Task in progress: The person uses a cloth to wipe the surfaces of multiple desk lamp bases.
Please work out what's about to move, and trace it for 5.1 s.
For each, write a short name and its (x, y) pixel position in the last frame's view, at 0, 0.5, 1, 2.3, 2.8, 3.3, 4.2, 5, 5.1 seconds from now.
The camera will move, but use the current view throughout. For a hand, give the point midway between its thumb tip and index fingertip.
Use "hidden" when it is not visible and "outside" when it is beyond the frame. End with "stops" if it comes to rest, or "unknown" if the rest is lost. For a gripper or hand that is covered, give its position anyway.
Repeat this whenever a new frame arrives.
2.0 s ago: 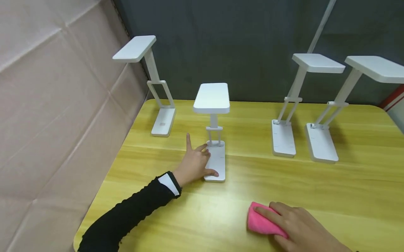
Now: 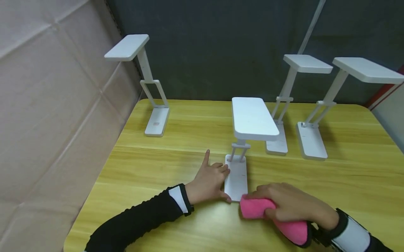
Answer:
pink cloth: (259, 209) (231, 171) (240, 199) (246, 174) (254, 208) (230, 172) (248, 200) (248, 186) (248, 193)
left hand: (232, 188) (232, 178) unknown
right hand: (256, 203) (235, 172) (243, 199) (249, 173) (256, 207) (235, 173) (252, 197) (251, 186) (252, 192)

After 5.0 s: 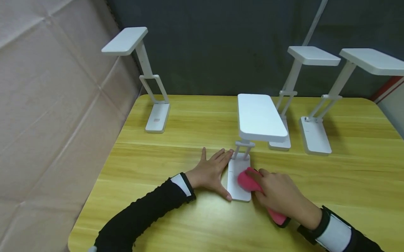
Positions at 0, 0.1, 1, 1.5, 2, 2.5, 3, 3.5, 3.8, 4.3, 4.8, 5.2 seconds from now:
pink cloth: (250, 183) (250, 190) (233, 167) (239, 196) (263, 176) (255, 158) (257, 183) (260, 202) (239, 224) (240, 215) (259, 212) (245, 171)
right hand: (254, 183) (255, 189) (241, 168) (247, 197) (267, 176) (261, 164) (266, 187) (272, 208) (245, 222) (246, 214) (266, 209) (250, 169)

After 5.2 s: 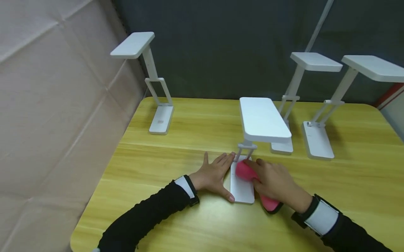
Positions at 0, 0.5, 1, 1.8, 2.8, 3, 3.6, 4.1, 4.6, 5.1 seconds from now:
pink cloth: (247, 173) (255, 202) (248, 193) (244, 200) (260, 163) (259, 167) (262, 199) (260, 191) (243, 179) (254, 206)
right hand: (252, 172) (255, 200) (247, 190) (249, 199) (268, 166) (265, 171) (270, 203) (261, 190) (249, 179) (259, 205)

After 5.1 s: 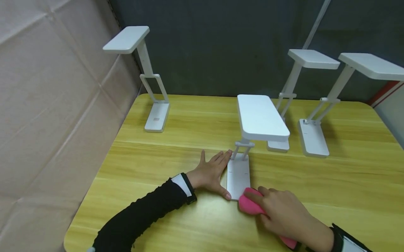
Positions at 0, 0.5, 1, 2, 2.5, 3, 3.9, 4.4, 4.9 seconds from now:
pink cloth: (251, 204) (230, 214) (257, 214) (250, 191) (245, 190) (235, 183) (258, 213) (262, 214) (263, 215)
small white folding desk lamp: (245, 144) (245, 144) hidden hidden (246, 145) (246, 145) (246, 136) (246, 115) (250, 99)
right hand: (256, 203) (237, 214) (263, 212) (256, 194) (247, 190) (241, 184) (259, 212) (264, 215) (266, 215)

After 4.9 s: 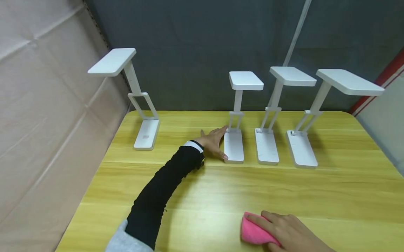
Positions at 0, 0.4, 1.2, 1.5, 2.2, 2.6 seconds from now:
large white folding desk lamp: (137, 94) (137, 94) (137, 94) (137, 95) (159, 118) (182, 133)
left hand: (230, 142) (228, 141) (143, 132) (144, 134) (164, 163) (184, 180)

